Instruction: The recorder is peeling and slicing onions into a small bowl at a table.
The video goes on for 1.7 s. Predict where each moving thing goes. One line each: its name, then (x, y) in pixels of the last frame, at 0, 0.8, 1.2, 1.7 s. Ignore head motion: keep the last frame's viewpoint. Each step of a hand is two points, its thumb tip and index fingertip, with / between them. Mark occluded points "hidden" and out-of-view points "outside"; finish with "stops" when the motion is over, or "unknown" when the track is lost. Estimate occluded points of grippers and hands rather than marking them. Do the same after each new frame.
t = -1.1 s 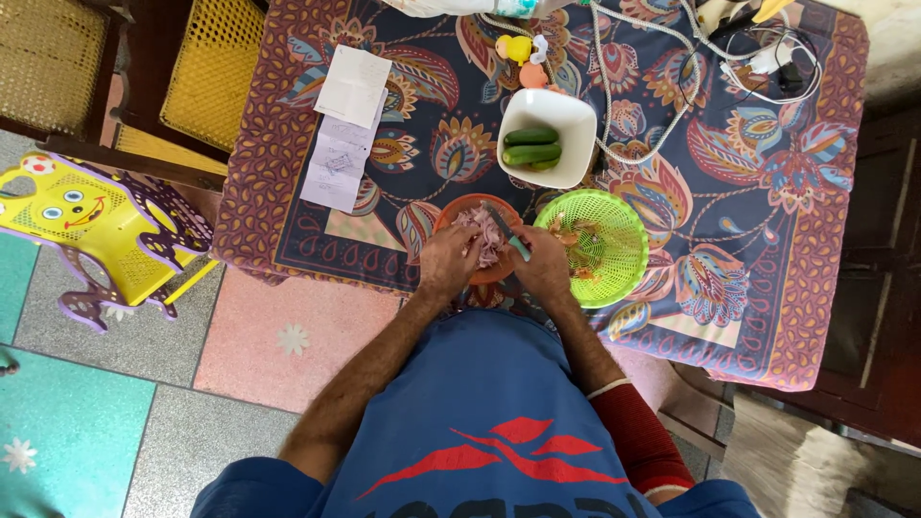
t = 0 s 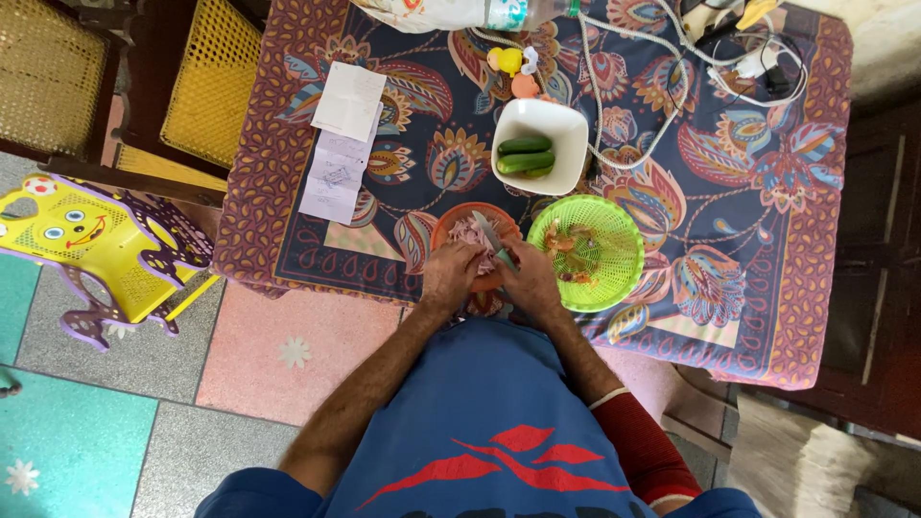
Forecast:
small knife with teal handle: (494, 240) (509, 231) (492, 234) (500, 223)
left hand: (480, 259)/(481, 248) (472, 242)/(471, 225) (475, 244)/(474, 229) (484, 240)/(480, 229)
right hand: (495, 259)/(501, 243) (506, 252)/(514, 239) (494, 249)/(498, 237) (507, 243)/(511, 228)

